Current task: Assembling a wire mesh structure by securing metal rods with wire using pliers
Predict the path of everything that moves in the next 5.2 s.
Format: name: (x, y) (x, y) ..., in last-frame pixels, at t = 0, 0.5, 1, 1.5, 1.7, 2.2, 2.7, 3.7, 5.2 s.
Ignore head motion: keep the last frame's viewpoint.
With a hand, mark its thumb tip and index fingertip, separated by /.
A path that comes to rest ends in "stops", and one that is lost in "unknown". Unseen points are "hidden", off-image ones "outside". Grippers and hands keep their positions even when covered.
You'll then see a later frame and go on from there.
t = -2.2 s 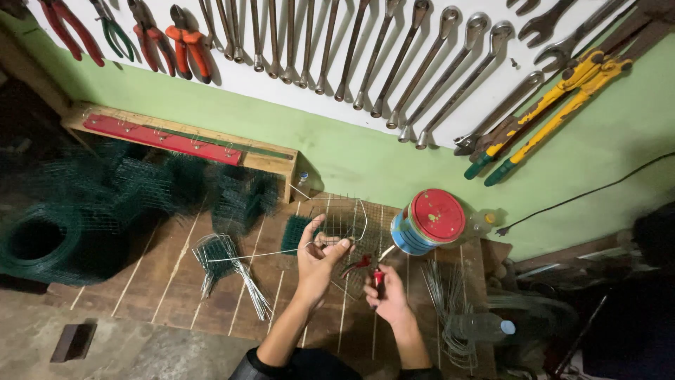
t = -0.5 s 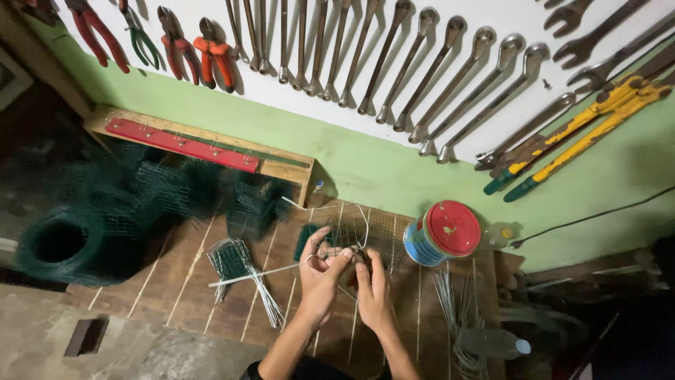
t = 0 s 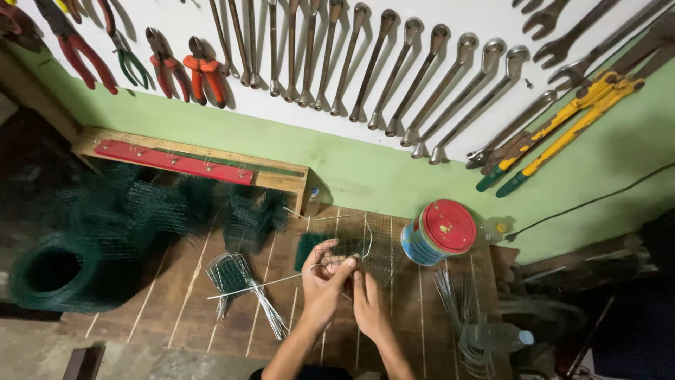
red-handled pliers: (360, 274) (355, 276) (360, 267) (368, 257) (377, 250) (388, 248) (367, 260) (362, 275) (389, 270)
bent metal rod with wire mesh piece: (340, 241) (337, 233) (336, 232) (338, 235) (340, 238) (346, 247) (331, 229) (339, 243) (363, 239)
left hand: (350, 262)/(338, 242) (346, 255)/(333, 234) (343, 256)/(334, 235) (343, 254)/(335, 234) (343, 255)/(339, 236) (348, 262)/(347, 244) (341, 250)/(330, 231) (353, 258)/(342, 250) (377, 260)/(366, 249)
right hand: (358, 271)/(352, 260) (361, 278)/(360, 263) (358, 259)/(356, 251) (365, 258)/(368, 244) (361, 254)/(372, 241) (364, 262)/(377, 247) (364, 263)/(359, 264) (368, 270)/(357, 266) (391, 270)/(391, 258)

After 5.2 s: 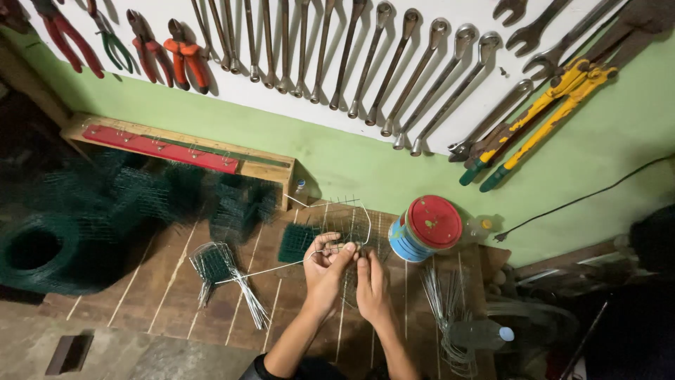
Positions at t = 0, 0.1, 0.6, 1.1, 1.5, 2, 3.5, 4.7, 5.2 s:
red-handled pliers: (364, 260) (363, 259) (368, 259) (383, 251) (399, 238) (387, 253) (376, 260) (366, 242) (358, 245)
bent metal rod with wire mesh piece: (337, 227) (338, 227) (342, 230) (344, 229) (348, 237) (341, 220) (335, 221) (322, 219) (317, 219)
left hand: (349, 247)/(340, 236) (350, 247)/(340, 236) (352, 251)/(345, 238) (348, 253)/(341, 238) (347, 255)/(334, 228) (344, 247)/(336, 224) (346, 245)/(330, 226) (320, 239)/(322, 229) (318, 245)/(315, 226)
right hand: (365, 258)/(367, 248) (363, 259)/(358, 255) (366, 258)/(367, 258) (370, 258)/(376, 248) (381, 236)/(375, 232) (374, 251)/(361, 246) (358, 248)/(363, 242) (354, 234)/(352, 232) (345, 239)/(344, 230)

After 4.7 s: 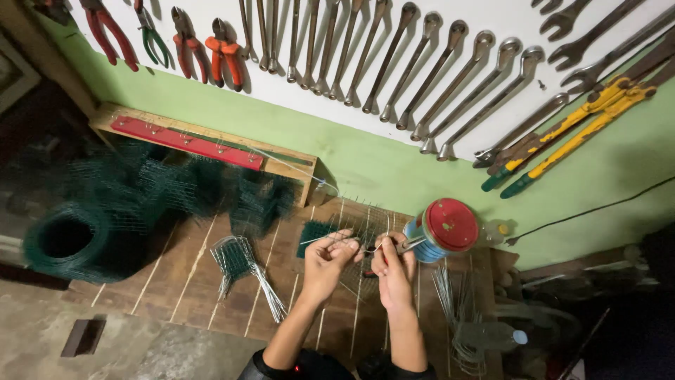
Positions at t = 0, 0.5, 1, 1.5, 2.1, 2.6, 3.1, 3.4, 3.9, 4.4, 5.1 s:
red-handled pliers: (398, 249) (389, 251) (395, 252) (389, 270) (393, 265) (385, 262) (378, 264) (375, 265) (374, 263) (373, 261) (352, 262)
bent metal rod with wire mesh piece: (354, 225) (349, 225) (352, 225) (355, 225) (355, 227) (348, 224) (343, 221) (341, 221) (340, 220) (341, 220) (325, 215)
left hand: (353, 244)/(353, 235) (350, 250)/(347, 232) (353, 246)/(348, 227) (358, 249)/(352, 226) (359, 252)/(354, 230) (353, 248)/(347, 227) (345, 246)/(336, 223) (342, 246)/(331, 221) (339, 246)/(328, 220) (344, 246)/(331, 219) (332, 239)/(322, 223)
right hand: (386, 240)/(384, 238) (377, 245)/(375, 236) (381, 246)/(386, 231) (371, 255)/(379, 246) (374, 254)/(379, 252) (370, 250)/(368, 248) (357, 250)/(364, 242) (353, 251)/(359, 241) (353, 250)/(358, 237) (351, 248)/(356, 243) (359, 248)/(351, 244)

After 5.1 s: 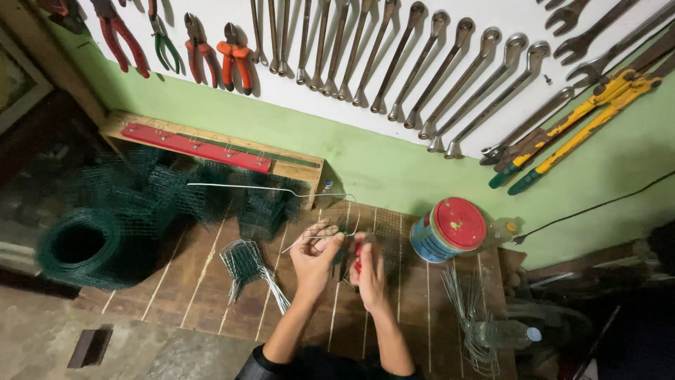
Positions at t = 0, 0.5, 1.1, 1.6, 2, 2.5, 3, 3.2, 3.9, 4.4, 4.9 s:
red-handled pliers: (358, 261) (350, 263) (350, 263) (350, 267) (351, 262) (351, 259) (352, 257) (363, 246) (366, 241) (364, 247) (350, 260)
bent metal rod with wire mesh piece: (330, 214) (331, 220) (333, 229) (331, 225) (335, 237) (329, 221) (329, 226) (329, 218) (337, 223) (334, 223) (328, 231)
left hand: (338, 238)/(327, 222) (341, 240)/(332, 227) (345, 241)/(341, 232) (342, 241)/(338, 231) (345, 240)/(339, 236) (343, 239)/(335, 229) (342, 240)/(337, 232) (338, 238)/(334, 225) (342, 241)/(343, 229) (346, 243)/(341, 227) (342, 240)/(336, 230)
right hand: (364, 247)/(356, 243) (355, 249)/(341, 244) (358, 249)/(345, 258) (358, 252)/(344, 256) (352, 273)/(355, 245) (356, 248)/(350, 238) (355, 245)/(351, 263) (356, 244)/(359, 236) (357, 246)/(363, 228) (356, 242)/(359, 239) (353, 248)/(347, 253)

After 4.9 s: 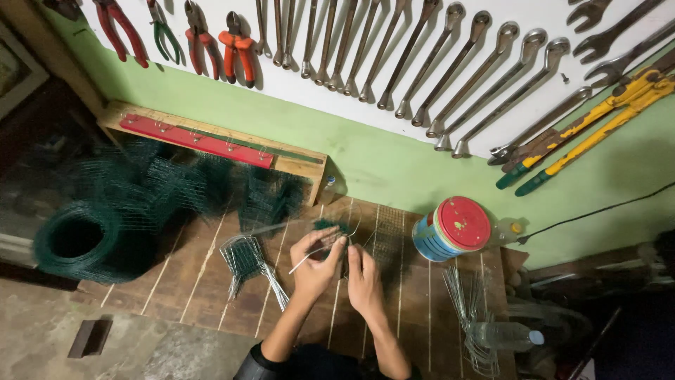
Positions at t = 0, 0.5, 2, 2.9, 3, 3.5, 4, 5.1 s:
red-handled pliers: (349, 260) (364, 250) (362, 257) (395, 257) (401, 256) (397, 255) (404, 268) (402, 273)
bent metal rod with wire mesh piece: (328, 230) (336, 226) (341, 231) (354, 226) (356, 235) (362, 264) (368, 240) (362, 241)
left hand: (342, 240)/(336, 229) (340, 244)/(342, 226) (342, 250)/(348, 235) (351, 253)/(345, 232) (353, 257)/(347, 232) (340, 260)/(354, 247) (373, 256)/(332, 222) (381, 260)/(373, 241)
right hand: (353, 247)/(346, 252) (355, 252)/(362, 237) (356, 260)/(363, 244) (383, 252)/(376, 254) (389, 248)/(382, 246) (388, 249)/(380, 242) (408, 249)/(400, 254) (393, 261)/(387, 257)

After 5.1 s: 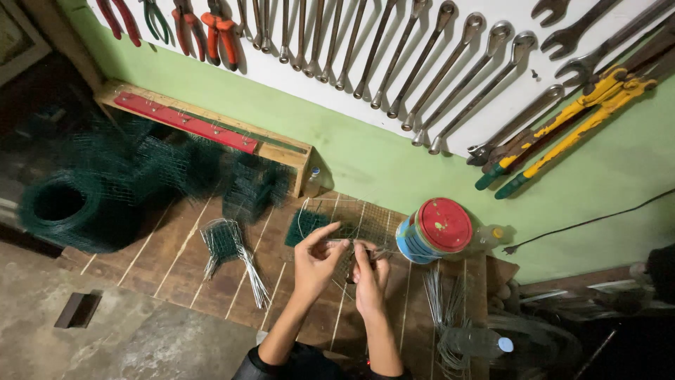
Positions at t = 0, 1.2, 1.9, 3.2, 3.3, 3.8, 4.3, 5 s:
red-handled pliers: (368, 261) (359, 246) (333, 246) (336, 225) (349, 222) (350, 218) (320, 236) (350, 225)
bent metal rod with wire mesh piece: (329, 224) (321, 218) (290, 202) (296, 200) (300, 200) (304, 199) (301, 211) (306, 203)
left hand: (345, 244)/(340, 225) (340, 235)/(335, 221) (309, 221)/(299, 203) (314, 224)/(310, 206) (314, 224)/(312, 205) (317, 223)/(317, 204) (309, 222)/(305, 210) (315, 227)/(315, 206)
right hand: (360, 247)/(355, 243) (352, 237)/(348, 238) (338, 239)/(330, 236) (327, 227)/(335, 213) (328, 228)/(337, 210) (329, 227)/(337, 208) (321, 230)/(316, 225) (331, 237)/(335, 213)

